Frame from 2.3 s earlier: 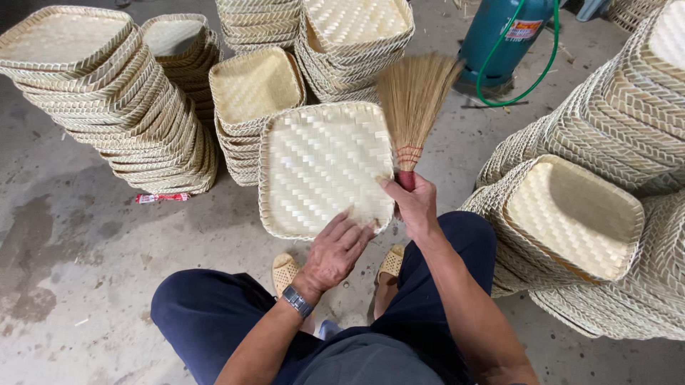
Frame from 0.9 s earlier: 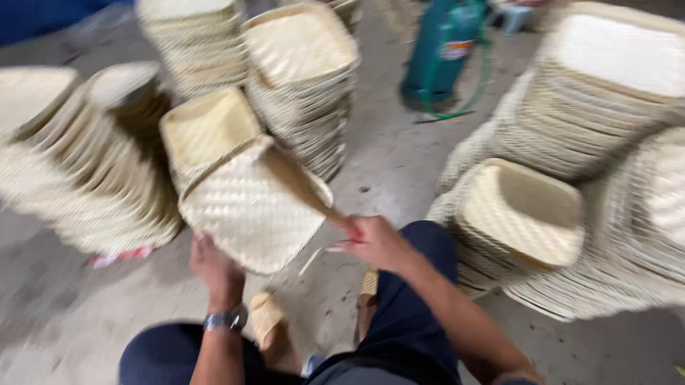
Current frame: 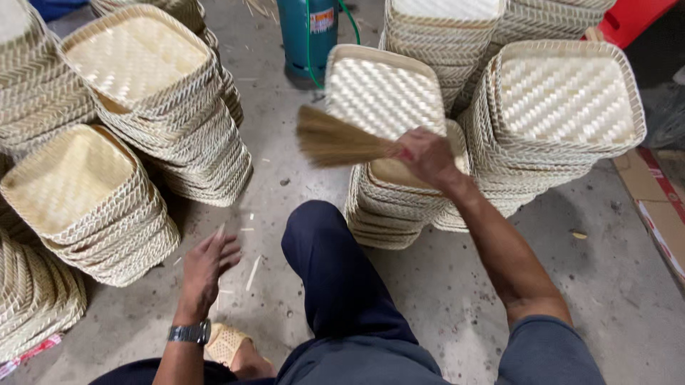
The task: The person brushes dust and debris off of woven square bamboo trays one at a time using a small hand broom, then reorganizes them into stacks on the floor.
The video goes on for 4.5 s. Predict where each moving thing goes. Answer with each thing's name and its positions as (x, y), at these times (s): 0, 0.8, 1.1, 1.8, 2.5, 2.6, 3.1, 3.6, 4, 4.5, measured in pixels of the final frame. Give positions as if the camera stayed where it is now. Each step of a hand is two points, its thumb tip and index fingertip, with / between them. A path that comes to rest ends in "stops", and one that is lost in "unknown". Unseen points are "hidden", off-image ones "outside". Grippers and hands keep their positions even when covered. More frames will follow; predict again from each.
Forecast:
straw hand broom with red handle: (348, 144) (381, 188) (455, 149) (467, 167) (484, 170) (479, 173) (479, 172) (264, 148) (267, 154) (265, 162)
square woven bamboo tray: (385, 98) (416, 157) (411, 154) (408, 154) (409, 158) (406, 160) (409, 153) (419, 155) stops
left hand: (219, 232)/(232, 235) (211, 292)/(211, 288) (274, 201)/(267, 189) (363, 176)/(361, 170) (359, 167)/(354, 172) (358, 169)/(357, 177) (359, 158)/(339, 158) (492, 247)/(514, 200) (477, 200)/(478, 155) (492, 259)/(501, 207)
right hand: (388, 153)/(401, 153) (418, 195)/(425, 192) (440, 186)/(455, 180) (443, 189)/(453, 185) (443, 194)/(444, 205) (439, 195)/(441, 208) (441, 195)/(447, 197) (309, 157)/(313, 148) (305, 152)/(303, 148) (304, 163)/(304, 159)

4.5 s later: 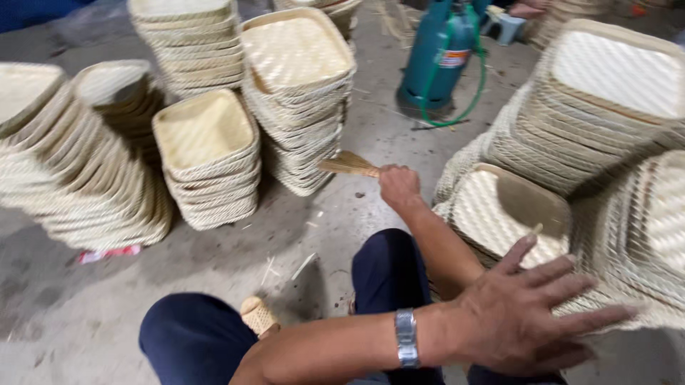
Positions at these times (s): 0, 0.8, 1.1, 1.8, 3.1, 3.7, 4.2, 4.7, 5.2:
straw hand broom with red handle: (351, 166) (346, 221) (322, 226) (322, 226) (361, 173) (352, 167) (283, 238) (283, 192) (363, 154)
square woven bamboo tray: (296, 50) (296, 50) (296, 50) (291, 46) (300, 248) (286, 220) (273, 231) (274, 238) (282, 235)
left hand: (579, 361)/(614, 312) (352, 151)/(354, 139) (263, 75)/(234, 75) (235, 65)/(230, 75) (202, 227)/(202, 212) (231, 242)/(233, 227) (243, 243)/(233, 221) (234, 247)/(230, 227) (222, 247)/(216, 232)
right hand: (386, 179)/(387, 175) (372, 221)/(371, 220) (358, 223)/(357, 224) (360, 228)/(358, 230) (358, 234)/(358, 225) (366, 217)/(366, 202) (313, 239)/(312, 238) (310, 193)/(316, 197) (350, 218)/(352, 211)

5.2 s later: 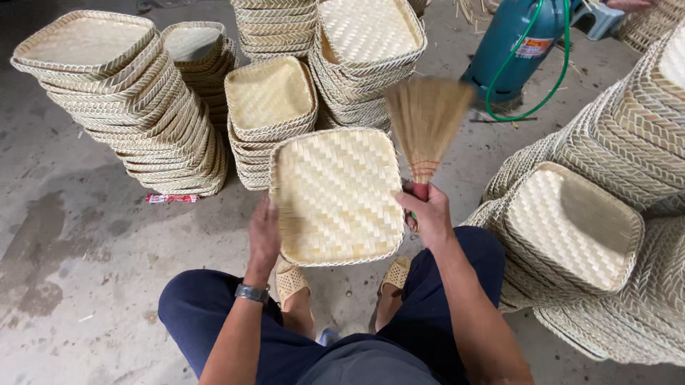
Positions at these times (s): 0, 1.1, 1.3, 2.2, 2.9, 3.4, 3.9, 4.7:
straw hand broom with red handle: (426, 134) (346, 164) (360, 149) (338, 199) (411, 139) (400, 155) (330, 205) (411, 129)
square woven bamboo tray: (337, 197) (328, 188) (314, 186) (298, 154) (346, 185) (336, 217) (328, 178) (334, 199)
left hand: (273, 201)/(269, 186) (299, 187)/(304, 175) (279, 180)/(279, 161) (253, 163)/(251, 140) (361, 243)/(355, 213) (260, 196)/(269, 190) (264, 174)/(273, 168) (252, 184)/(267, 181)
right hand: (400, 196)/(402, 190) (372, 211)/(370, 206) (403, 194)/(392, 182) (375, 225)/(371, 209) (402, 196)/(407, 206) (404, 208)/(411, 213) (369, 220)/(366, 217) (404, 195)/(407, 194)

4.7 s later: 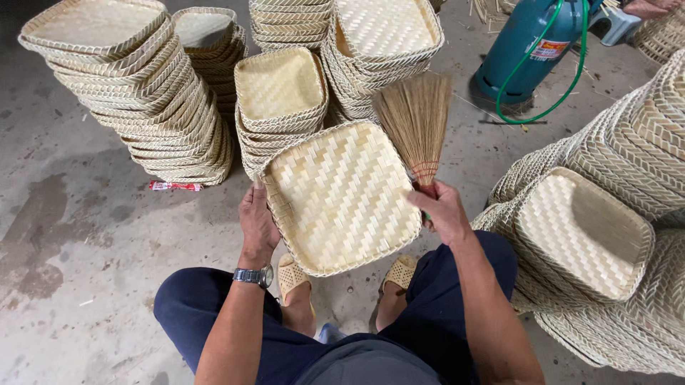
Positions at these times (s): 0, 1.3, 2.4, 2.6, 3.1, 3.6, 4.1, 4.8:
straw hand broom with red handle: (418, 130) (356, 155) (322, 221) (387, 138) (388, 205) (472, 216) (516, 215) (515, 240)
square woven bamboo tray: (339, 198) (322, 188) (282, 155) (308, 158) (401, 142) (512, 171) (571, 192) (566, 224)
left hand: (257, 181)/(272, 178) (298, 195)/(299, 173) (258, 174)/(244, 147) (300, 194)/(292, 172) (408, 215)/(422, 198) (472, 235)/(491, 212) (474, 221)/(494, 191) (319, 219)/(317, 197)
right hand: (409, 196)/(412, 195) (388, 206)/(386, 186) (365, 241)/(355, 230) (388, 207)/(385, 193) (460, 217)/(457, 195) (542, 249)/(542, 228) (566, 241)/(576, 246) (561, 272)/(567, 270)

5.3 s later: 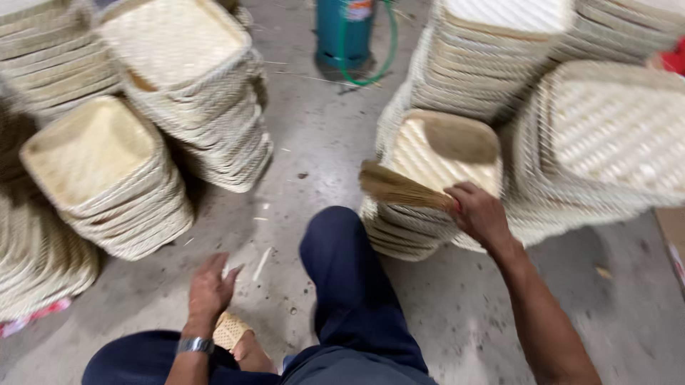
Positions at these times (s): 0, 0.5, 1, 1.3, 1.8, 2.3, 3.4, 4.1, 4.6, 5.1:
straw hand broom with red handle: (405, 189) (325, 210) (344, 225) (343, 223) (335, 192) (248, 174) (249, 155) (259, 189) (294, 141) (287, 167)
square woven bamboo tray: (445, 158) (464, 167) stops
square woven bamboo tray: (173, 38) (173, 38) (190, 43) (192, 44) (150, 50) (175, 196) (232, 279) (175, 250) (154, 242) (224, 251)
left hand: (238, 268)/(227, 255) (193, 161)/(183, 156) (177, 81)/(163, 94) (162, 84)/(157, 84) (126, 96)/(127, 87) (125, 238)/(119, 222) (158, 244)/(153, 224) (118, 272)/(128, 263) (105, 282)/(121, 277) (216, 251)/(191, 240)
right hand: (447, 205)/(447, 191) (367, 221)/(363, 208) (382, 245)/(381, 219) (383, 245)/(382, 218) (368, 212)/(371, 202) (303, 196)/(283, 186) (285, 219)/(288, 203) (311, 189)/(307, 182) (309, 213)/(324, 213) (283, 236)/(289, 226)

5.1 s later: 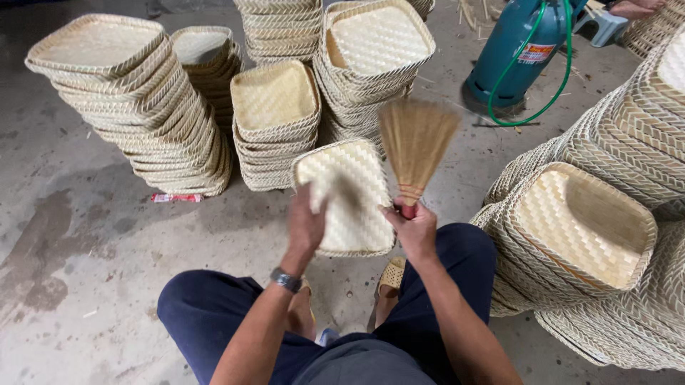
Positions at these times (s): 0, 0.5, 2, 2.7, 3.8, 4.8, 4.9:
straw hand broom with red handle: (414, 155) (392, 162) (257, 220) (406, 129) (385, 110) (389, 108) (391, 105)
square woven bamboo tray: (345, 198) (342, 204) (312, 185) (300, 191) (344, 200) (335, 189) (336, 190)
left hand: (328, 199)/(313, 182) (325, 209)/(333, 205) (272, 200)/(280, 193) (248, 212)/(258, 200) (293, 220)/(301, 203) (285, 214)/(294, 204) (286, 217)/(294, 208)
right hand: (385, 211)/(392, 205) (398, 220)/(397, 197) (334, 241)/(325, 225) (418, 176)/(420, 159) (374, 171)/(380, 172) (372, 178)/(375, 167) (369, 176)/(374, 169)

